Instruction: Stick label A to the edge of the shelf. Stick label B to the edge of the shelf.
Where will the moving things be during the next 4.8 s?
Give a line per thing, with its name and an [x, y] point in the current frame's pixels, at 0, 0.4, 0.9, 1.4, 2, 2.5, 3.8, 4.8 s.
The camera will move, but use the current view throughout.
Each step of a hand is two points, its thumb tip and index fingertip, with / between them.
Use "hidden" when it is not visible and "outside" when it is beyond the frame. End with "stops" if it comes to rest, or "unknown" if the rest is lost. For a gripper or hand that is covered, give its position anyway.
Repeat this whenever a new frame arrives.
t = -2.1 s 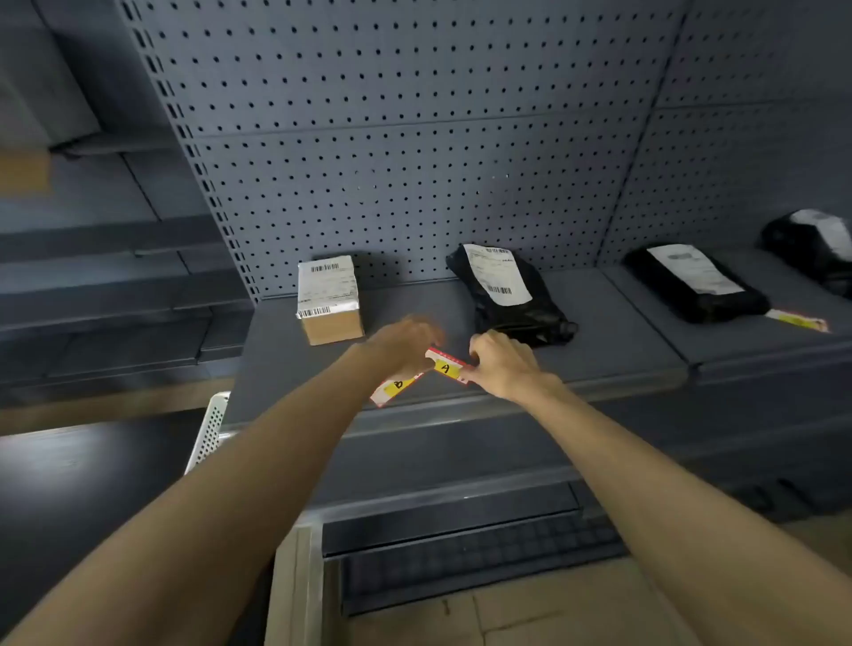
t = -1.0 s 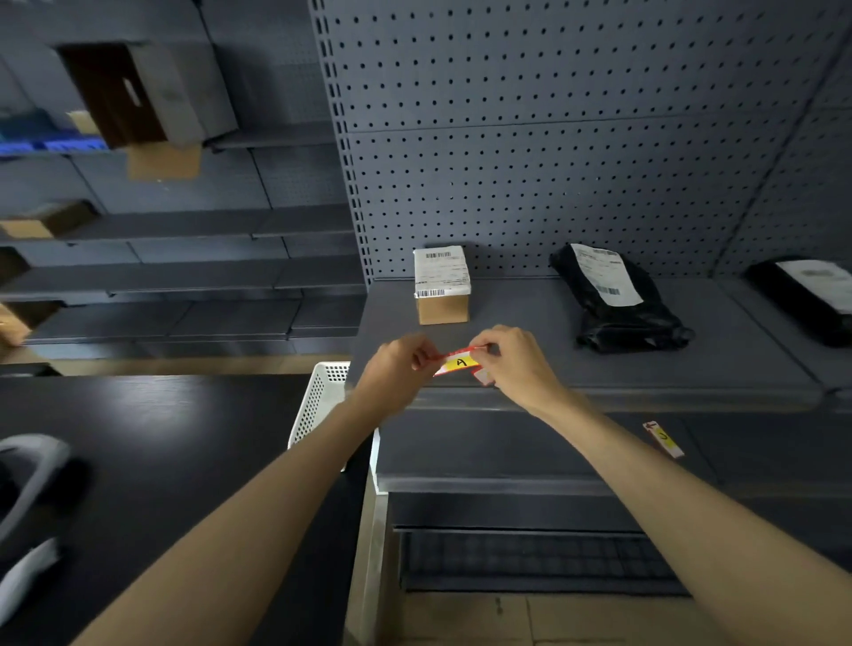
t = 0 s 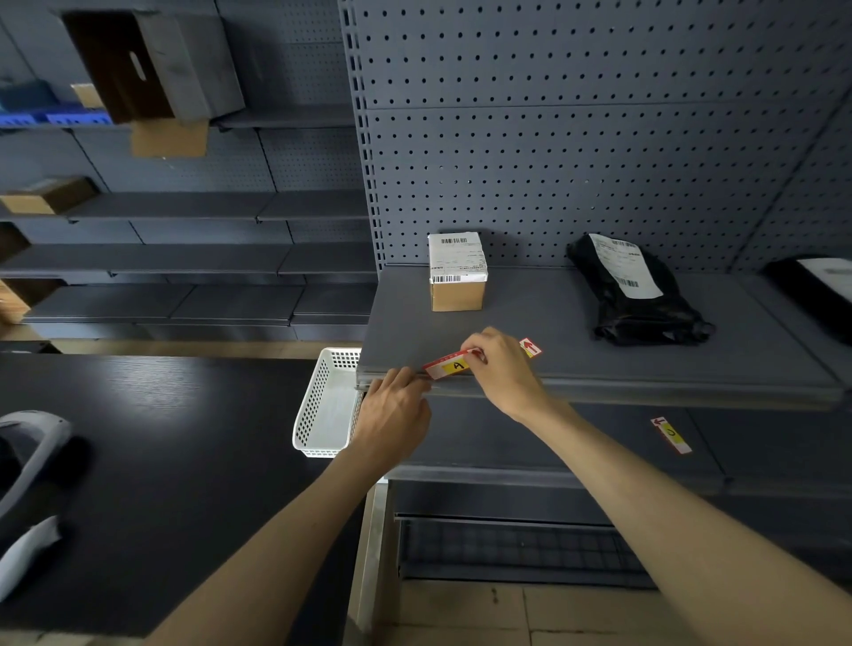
red and yellow label A: [451, 364] [448, 379] [468, 374] [457, 376] [444, 379] stops
red and yellow label B: [528, 348] [528, 348] [528, 348] [525, 352] [584, 350] [695, 368] [684, 384] [675, 384]
left hand: [426, 397]/[431, 382] [417, 390]/[426, 378] [460, 359]/[453, 357] [521, 359]/[493, 340] [578, 344]/[576, 339] [647, 390]/[643, 374] [707, 422]/[694, 425] [705, 447]/[667, 435]
right hand: [468, 349]/[462, 350] [457, 364]/[453, 366] [513, 350]/[516, 348] [565, 344]/[569, 338] [598, 340]/[593, 335] [736, 363]/[726, 365] [784, 381]/[790, 387] [727, 447]/[732, 445]

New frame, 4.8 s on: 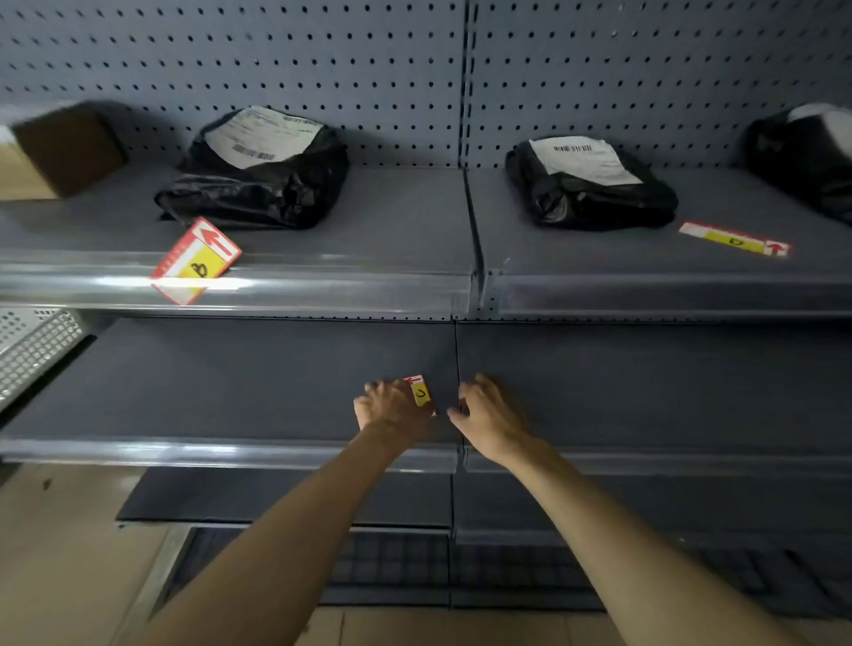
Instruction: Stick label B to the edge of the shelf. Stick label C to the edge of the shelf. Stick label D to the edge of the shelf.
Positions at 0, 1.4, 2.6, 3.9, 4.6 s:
red and yellow label C: [419, 393] [608, 385] [668, 248] [699, 250] [699, 250]
red and yellow label D: [735, 240] [735, 240] [735, 240] [748, 235] outside
left hand: [435, 405]/[398, 393] [584, 395]/[605, 389] [603, 297]/[610, 264] [749, 222]/[744, 200] outside
right hand: [449, 402]/[464, 401] [647, 380]/[640, 367] [712, 212]/[697, 230] [765, 239]/[778, 223] outside

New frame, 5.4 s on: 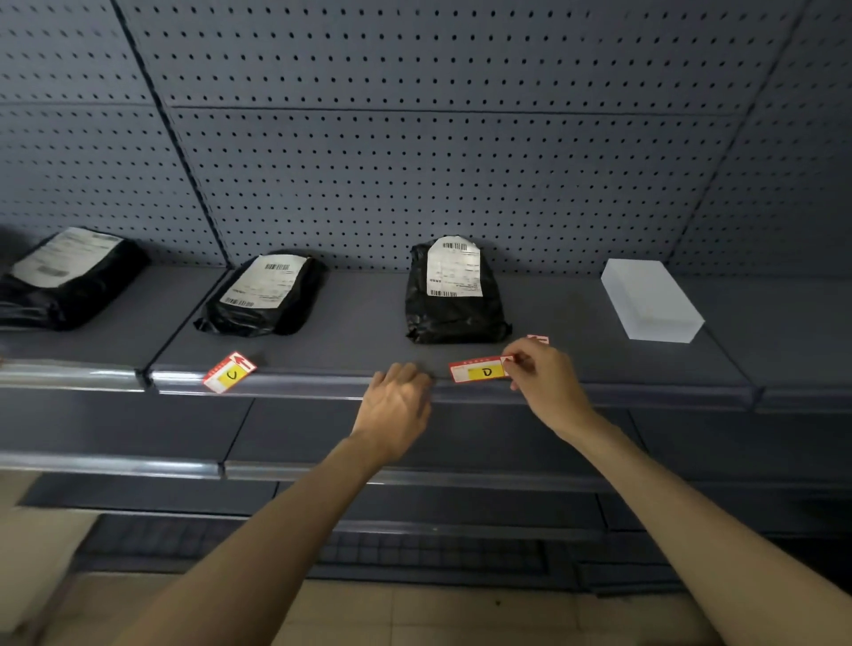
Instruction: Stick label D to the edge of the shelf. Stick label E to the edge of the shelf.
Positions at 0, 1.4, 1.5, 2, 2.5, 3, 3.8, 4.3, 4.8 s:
red and yellow label D: [481, 369] [453, 383] stops
red and yellow label E: [538, 341] [538, 341] [538, 341] [538, 341] [550, 344] [562, 348] [722, 373] [718, 379] [698, 391]
left hand: [425, 399]/[428, 384] [417, 407]/[424, 383] [418, 405]/[425, 380] [445, 350]/[443, 347] [573, 350]/[526, 338] [559, 352]/[537, 336] [690, 378]/[682, 367] [672, 407]/[664, 382] [670, 405]/[661, 388]
right hand: [506, 361]/[502, 365] [473, 366]/[466, 371] [472, 369]/[465, 372] [535, 344]/[535, 344] [608, 336]/[615, 340] [624, 344]/[628, 347] [758, 371]/[752, 372] [747, 372]/[742, 375] [725, 373]/[712, 377]

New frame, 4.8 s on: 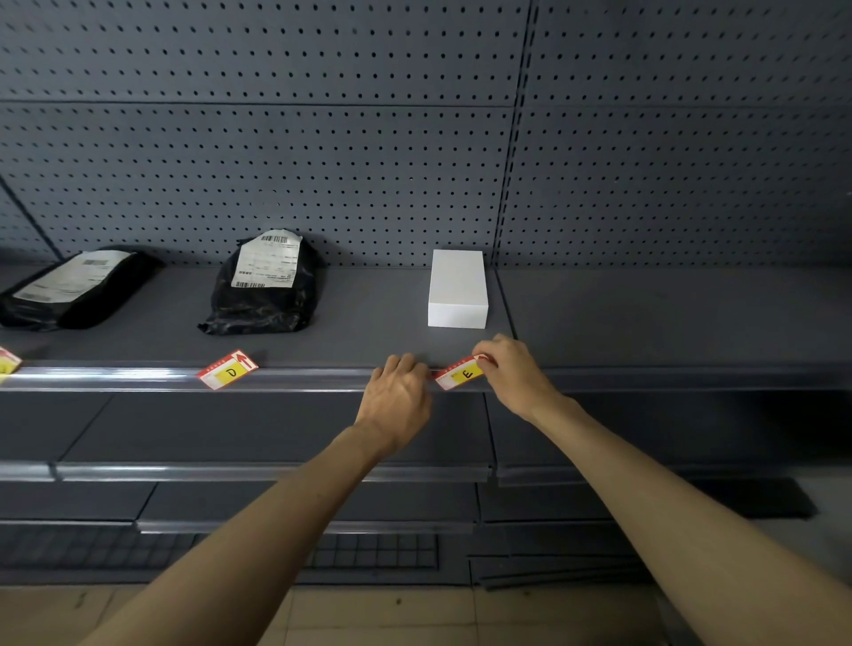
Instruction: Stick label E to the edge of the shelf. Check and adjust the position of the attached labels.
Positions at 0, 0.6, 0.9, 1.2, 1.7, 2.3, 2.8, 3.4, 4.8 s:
left hand: [426, 387]/[426, 371] [369, 342]/[359, 338] [165, 309]/[147, 314] outside outside outside outside outside outside
right hand: [481, 354]/[476, 359] [437, 327]/[456, 317] [226, 299]/[264, 296] outside outside outside outside outside outside

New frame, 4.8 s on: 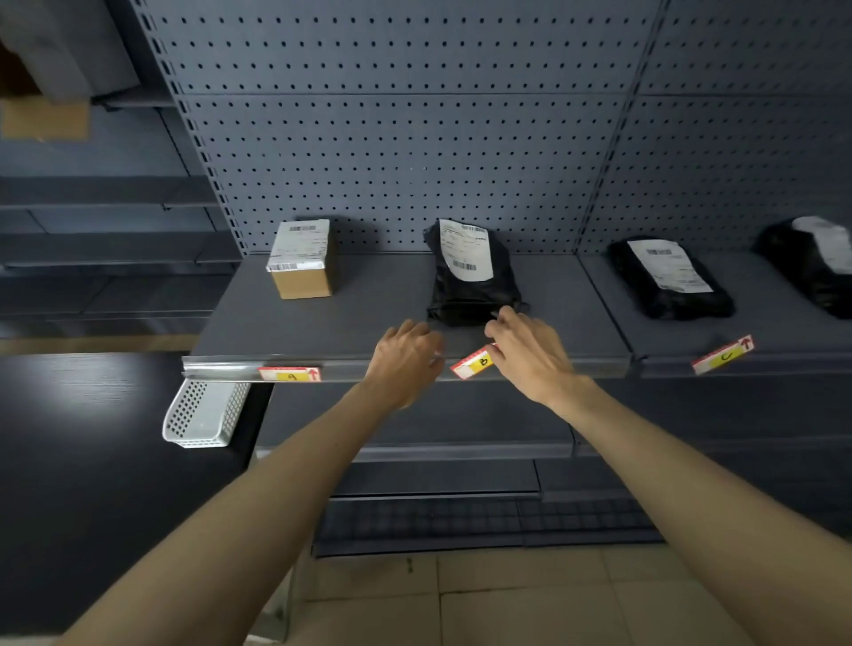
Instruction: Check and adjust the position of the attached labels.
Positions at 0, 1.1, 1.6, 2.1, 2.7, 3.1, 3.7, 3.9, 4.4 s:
red and yellow label B: [475, 362] [478, 371] [458, 370] [458, 370] [458, 370] [458, 370] [458, 370] [458, 370] hidden
red and yellow label C: [723, 354] [723, 354] [723, 354] [728, 357] [724, 367] [736, 367] stops
left hand: [441, 354]/[438, 349] [455, 357]/[457, 356] [593, 334]/[579, 332] [714, 357]/[697, 347] [691, 372]/[705, 361] [768, 338]/[749, 333] outside outside outside
right hand: [490, 341]/[494, 335] [513, 361]/[514, 361] [670, 341]/[675, 333] [761, 347]/[755, 334] [763, 362]/[759, 362] [816, 342]/[809, 336] outside outside outside

